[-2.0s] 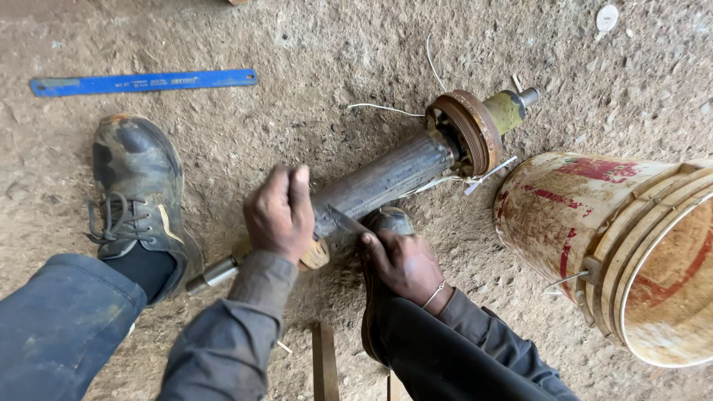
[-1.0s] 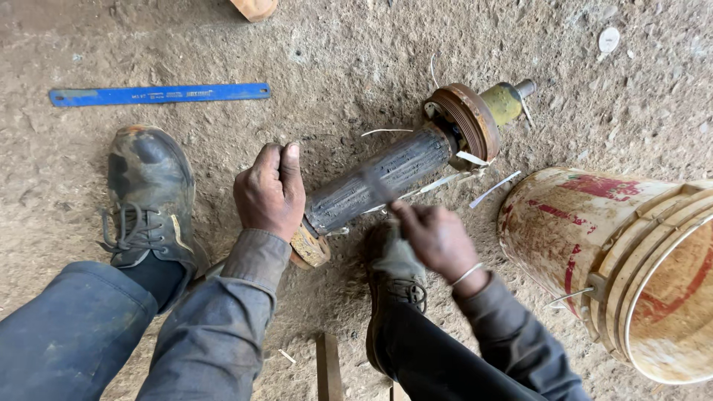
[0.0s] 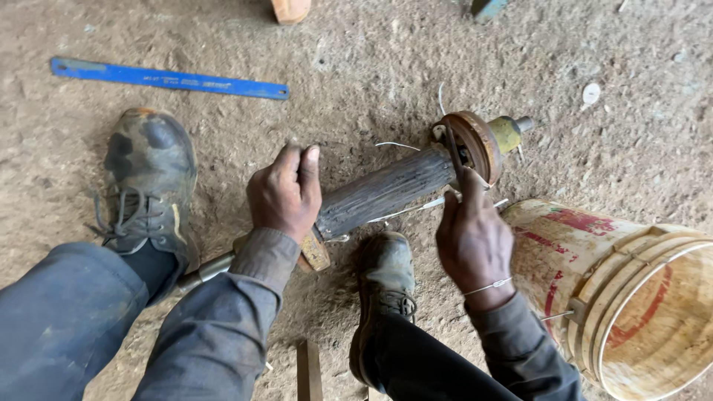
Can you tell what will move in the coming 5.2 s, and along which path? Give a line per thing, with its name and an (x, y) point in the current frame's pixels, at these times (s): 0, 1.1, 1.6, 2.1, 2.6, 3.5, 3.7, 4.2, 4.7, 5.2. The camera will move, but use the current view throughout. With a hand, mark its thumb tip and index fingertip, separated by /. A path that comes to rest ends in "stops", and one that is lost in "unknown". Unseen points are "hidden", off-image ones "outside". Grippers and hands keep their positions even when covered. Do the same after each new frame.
metal knife: (456, 162) (449, 186) (410, 184) (438, 167) (428, 171) (401, 194) (370, 215) (383, 208) (369, 215) (363, 229)
left hand: (312, 145)/(309, 162) (311, 148)/(306, 165) (313, 148)/(310, 165) (309, 146)/(304, 165) (309, 147)/(304, 168) (306, 142)/(299, 160) (303, 146)/(299, 167) (303, 144)/(298, 161) (297, 141)/(296, 162) (304, 137)/(300, 154)
right hand: (452, 197)/(467, 177) (459, 201)/(462, 214) (421, 232)/(424, 192) (445, 217)/(453, 174) (448, 212)/(439, 172) (416, 247)/(413, 206) (380, 264)/(383, 217) (393, 256)/(391, 217) (394, 245)/(393, 229) (380, 272)/(372, 262)

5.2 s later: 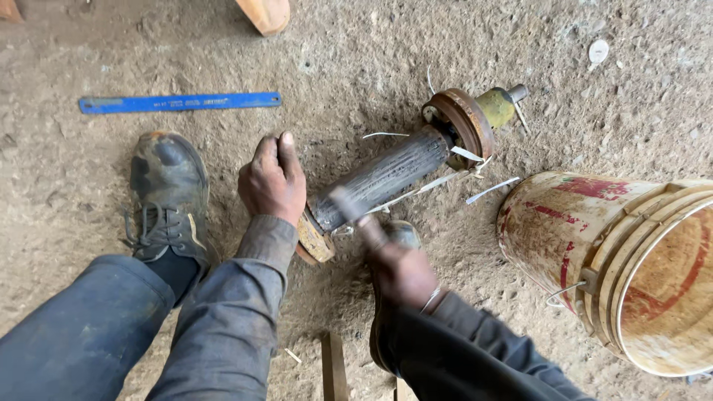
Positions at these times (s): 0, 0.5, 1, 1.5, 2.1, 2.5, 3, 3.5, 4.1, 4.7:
metal knife: (354, 214) (338, 236) (342, 232) (346, 215) (418, 180) (401, 171) (364, 212) (401, 182) (373, 270) (379, 271)
left hand: (287, 134)/(287, 151) (285, 128)/(283, 146) (286, 133)/(284, 155) (285, 131)/(285, 154) (280, 130)/(281, 147) (279, 131)/(281, 149) (280, 129)/(283, 146) (283, 133)/(285, 144) (310, 149)/(301, 170) (405, 262)/(393, 247)
right hand: (375, 253)/(365, 244) (379, 281)/(355, 246) (381, 274)/(361, 235) (375, 261)/(361, 222) (424, 200)/(423, 205) (407, 222)/(406, 184) (374, 229)/(381, 235) (411, 200)/(417, 213) (391, 280)/(397, 276) (422, 247)/(403, 249)

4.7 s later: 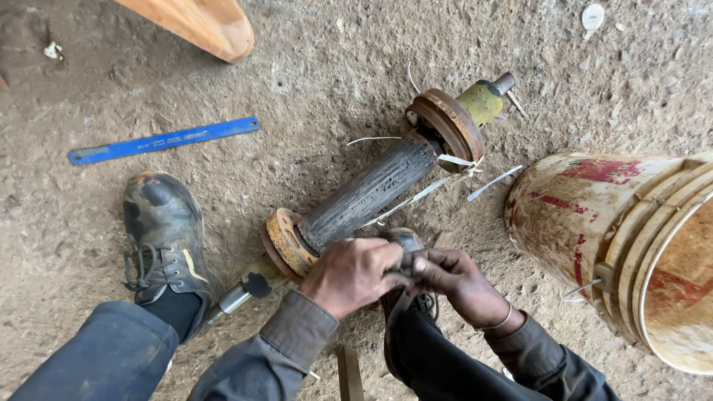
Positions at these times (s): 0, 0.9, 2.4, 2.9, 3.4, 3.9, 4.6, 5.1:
metal knife: (382, 292) (396, 294) (396, 294) (396, 294) (396, 294) (396, 294) (396, 294) (402, 301)
lump of dark putty: (403, 262) (313, 176) (315, 206) (320, 182) (325, 191) (330, 187) (336, 180) (337, 171)
left hand: (404, 281)/(390, 266) (306, 185)/(315, 179) (326, 218)/(320, 204) (336, 215)/(319, 192) (346, 208)/(330, 205) (339, 207)/(334, 197) (367, 196)/(336, 187) (359, 166)/(347, 174)
right hand: (420, 264)/(402, 267) (361, 225)/(355, 212) (333, 221)/(330, 211) (365, 198)/(367, 193) (378, 226)/(378, 217) (347, 211)/(351, 205) (409, 254)/(405, 245) (418, 311)/(401, 277)

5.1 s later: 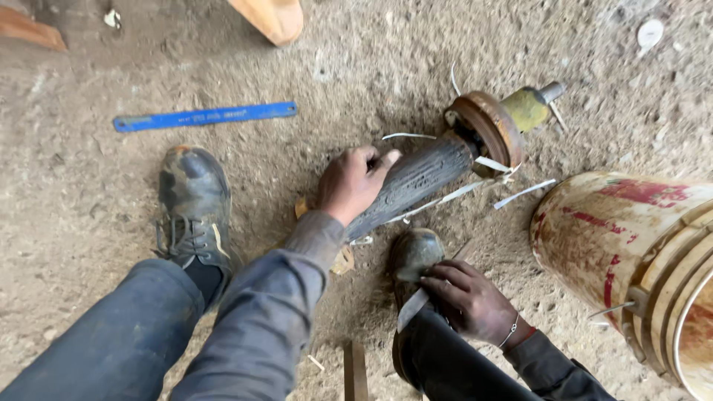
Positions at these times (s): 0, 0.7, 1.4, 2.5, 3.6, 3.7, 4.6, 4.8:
metal knife: (419, 300) (415, 298) (424, 280) (424, 280) hidden hidden (443, 230) (440, 230)
left hand: (395, 159)/(380, 167) (377, 228)/(390, 229) (383, 193)/(374, 176) (402, 202)/(378, 184) (396, 164)/(415, 154) (394, 170)/(416, 158) (415, 182)/(409, 172) (405, 195)/(404, 178)
right hand: (436, 311)/(422, 275) (401, 311)/(396, 276) (416, 199)/(416, 184) outside (426, 173)/(428, 156) (421, 183)/(417, 160) (456, 225)/(456, 213) (459, 233)/(456, 214)

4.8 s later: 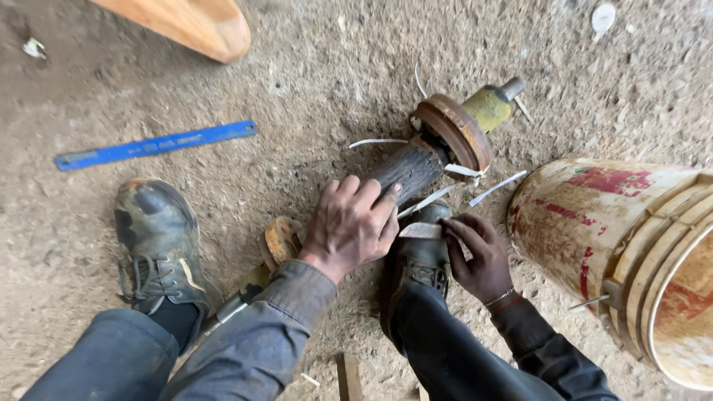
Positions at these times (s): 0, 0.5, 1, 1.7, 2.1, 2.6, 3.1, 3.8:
metal knife: (430, 231) (448, 232) (413, 234) (350, 237) (353, 230) (350, 237) (340, 247) (364, 227)
rotor shaft with rusty flanges: (377, 196) (377, 196) (362, 224) (368, 208) stops
left hand: (394, 211)/(391, 192) (320, 212)/(303, 206) (222, 377)/(215, 370) (321, 174)/(306, 187) (363, 176)/(336, 213) (362, 170)/(344, 204) (351, 198)/(329, 219) (369, 166)/(347, 200)
right hand: (449, 238)/(445, 220) (474, 268)/(472, 248) unknown

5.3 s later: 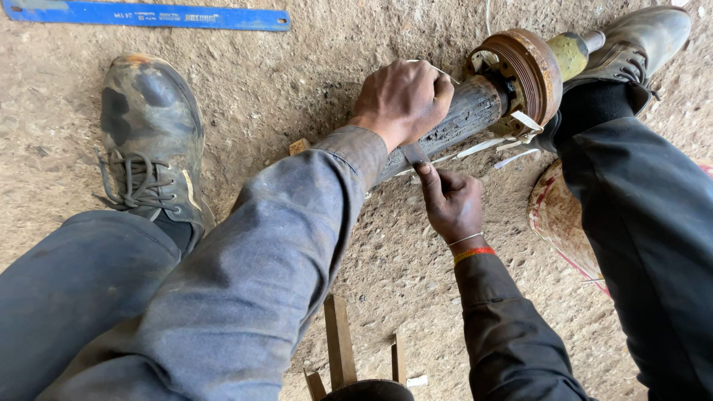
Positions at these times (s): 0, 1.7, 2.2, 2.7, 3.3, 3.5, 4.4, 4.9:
metal knife: (416, 155) (470, 130) (492, 117) (523, 143) hidden hidden (468, 176) (462, 156)
right hand: (421, 165)/(421, 185) (474, 131)/(463, 171) (494, 113)/(480, 152) (534, 156)/(501, 165) unknown

